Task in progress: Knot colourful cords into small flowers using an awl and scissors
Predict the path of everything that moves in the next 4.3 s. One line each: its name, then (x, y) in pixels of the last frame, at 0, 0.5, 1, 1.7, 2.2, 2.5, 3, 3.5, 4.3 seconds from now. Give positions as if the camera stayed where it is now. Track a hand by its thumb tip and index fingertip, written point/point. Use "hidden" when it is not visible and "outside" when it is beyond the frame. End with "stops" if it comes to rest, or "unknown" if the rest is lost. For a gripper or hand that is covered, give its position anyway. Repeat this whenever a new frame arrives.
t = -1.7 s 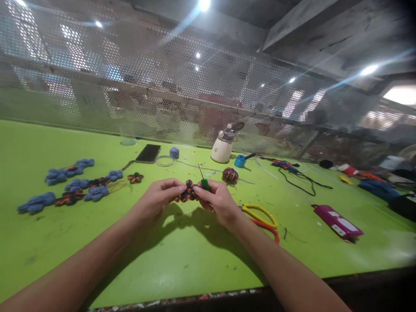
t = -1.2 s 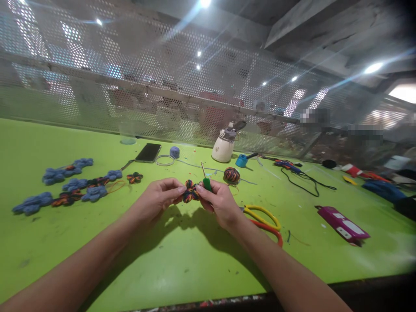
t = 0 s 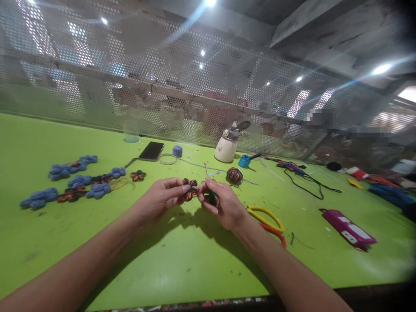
green-handled awl: (211, 192) (209, 183) (208, 186) (205, 185) (205, 186) (208, 184) (208, 184) (208, 186) (214, 178)
finished multicoloured cord flower: (191, 189) (191, 190) (194, 193) (192, 197) (192, 202) (192, 197) (192, 196) (191, 194) (164, 187)
left hand: (193, 188)/(189, 191) (193, 189)/(195, 189) (194, 192)/(196, 192) (194, 198)/(193, 196) (194, 192)/(191, 194) (193, 188)/(188, 194) (191, 188)/(190, 190) (192, 194)/(191, 192) (166, 183)/(165, 180)
right hand: (205, 179)/(199, 193) (198, 190)/(200, 194) (202, 191)/(205, 196) (197, 190)/(205, 200) (195, 189)/(203, 198) (199, 186)/(205, 196) (200, 185)/(206, 195) (198, 186)/(201, 194) (209, 181)/(209, 186)

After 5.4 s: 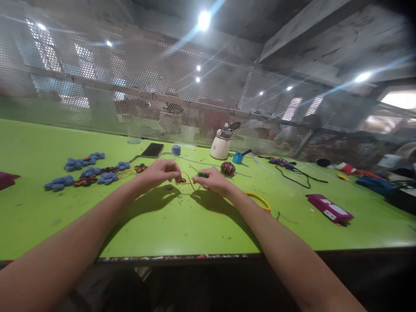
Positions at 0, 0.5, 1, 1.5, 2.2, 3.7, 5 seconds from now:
partly knotted multicoloured flower with trailing cord: (181, 180) (181, 180) (187, 176) (189, 173) (188, 173) (183, 172) (181, 181)
left hand: (183, 175)/(181, 177) (179, 170)/(176, 177) (186, 177)/(182, 179) (189, 175)/(185, 174) (187, 174)/(187, 169) (178, 173)/(185, 169) (190, 181)/(189, 178)

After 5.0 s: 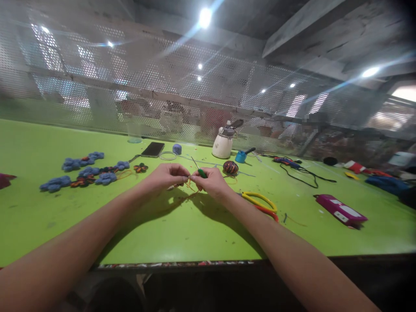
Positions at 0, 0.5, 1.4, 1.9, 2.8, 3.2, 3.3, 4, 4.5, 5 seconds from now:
green-handled awl: (202, 172) (201, 173) (219, 161) (209, 167) (206, 167) (211, 164) (210, 165) (198, 173) (223, 158) (207, 166)
partly knotted multicoloured flower with trailing cord: (182, 181) (182, 181) (180, 183) (167, 175) (182, 182) (178, 184) (178, 184) (168, 180) (175, 188) (149, 147)
left hand: (191, 181)/(190, 178) (191, 180)/(191, 176) (189, 178)/(189, 180) (183, 163)/(182, 170) (196, 177)/(194, 184) (193, 173)/(193, 177) (192, 172)/(190, 178) (181, 167)/(180, 155) (191, 177)/(189, 187) (160, 138)/(165, 131)
right hand: (190, 177)/(192, 180) (188, 176)/(193, 181) (211, 159)/(213, 165) (201, 167)/(205, 173) (195, 166)/(199, 173) (200, 162)/(204, 169) (199, 164)/(203, 170) (187, 175)/(192, 181) (213, 155)/(217, 161) (200, 168)/(204, 173)

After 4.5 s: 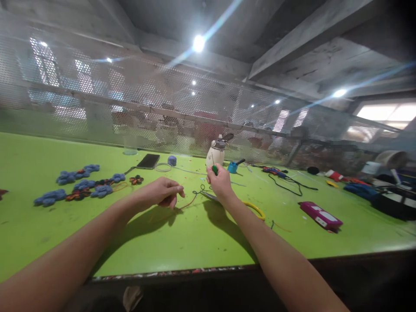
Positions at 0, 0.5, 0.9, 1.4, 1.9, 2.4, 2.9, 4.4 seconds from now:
green-handled awl: (214, 169) (200, 177) (210, 169) (197, 177) (197, 177) (194, 183) (189, 186) (189, 188)
partly knotted multicoloured flower with trailing cord: (170, 198) (148, 161) (158, 178) (161, 179) (164, 180) (169, 177) (169, 184) (171, 181)
left hand: (185, 188)/(183, 197) (158, 153)/(163, 147) (170, 174)/(163, 179) (175, 175)/(176, 173) (178, 169)/(183, 162) (186, 181)/(182, 162) (186, 192)/(187, 173) (184, 187)/(188, 177)
right hand: (206, 167)/(210, 173) (194, 179)/(197, 183) (202, 168)/(206, 174) (187, 181)/(192, 184) (188, 179)/(193, 184) (182, 182)/(188, 189) (189, 189)/(187, 193) (188, 187)/(190, 198)

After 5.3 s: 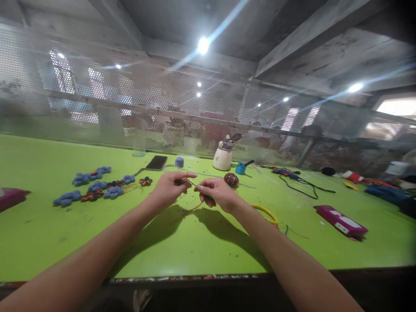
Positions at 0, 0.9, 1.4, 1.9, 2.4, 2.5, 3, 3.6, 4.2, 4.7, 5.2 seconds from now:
green-handled awl: (203, 193) (200, 194) (209, 180) (213, 181) (212, 180) (212, 179) (213, 180) (204, 187) (197, 193) (201, 200) (197, 194)
partly knotted multicoloured flower with trailing cord: (179, 182) (177, 182) (174, 178) (184, 184) (184, 183) (183, 182) (178, 181) (178, 181) (184, 195) (184, 193) (179, 182)
left hand: (193, 185)/(197, 177) (190, 178)/(191, 168) (188, 181)/(187, 161) (200, 189)/(199, 169) (199, 187)/(199, 169) (195, 186)/(198, 177) (191, 183)/(186, 164) (193, 185)/(189, 162) (193, 205)/(200, 188) (195, 200)/(202, 191) (193, 190)/(197, 178)
right hand: (195, 188)/(198, 193) (193, 183)/(193, 186) (202, 181)/(199, 182) (196, 181)/(200, 185) (196, 182)/(201, 186) (199, 179)/(205, 183) (198, 181)/(203, 185) (190, 190)/(192, 192) (202, 193)/(202, 198) (199, 201)/(201, 208) (197, 194)/(198, 201)

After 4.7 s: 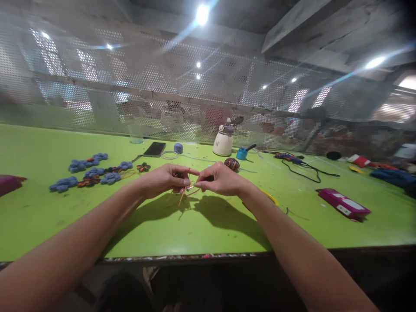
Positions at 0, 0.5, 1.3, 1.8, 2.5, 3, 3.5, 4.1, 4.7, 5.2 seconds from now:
green-handled awl: (198, 184) (193, 178) (193, 174) (201, 179) (196, 184) (194, 168) (201, 167) (199, 169) (194, 173) (195, 172)
partly knotted multicoloured flower with trailing cord: (180, 177) (175, 167) (175, 165) (176, 165) (178, 167) (169, 160) (171, 161) (174, 165) (175, 165) (181, 164)
left hand: (192, 184)/(200, 175) (190, 174)/(194, 162) (190, 172)/(194, 159) (191, 171)/(194, 158) (191, 169)/(192, 156) (184, 167)/(187, 154) (182, 169)/(189, 157) (188, 174)/(194, 164) (186, 175)/(193, 163) (184, 171)/(194, 160)
right hand: (196, 185)/(199, 192) (193, 178)/(195, 185) (195, 174)/(193, 179) (194, 174)/(193, 179) (187, 168)/(191, 175) (192, 170)/(192, 174) (200, 168)/(195, 169) (196, 172)/(194, 173) stops

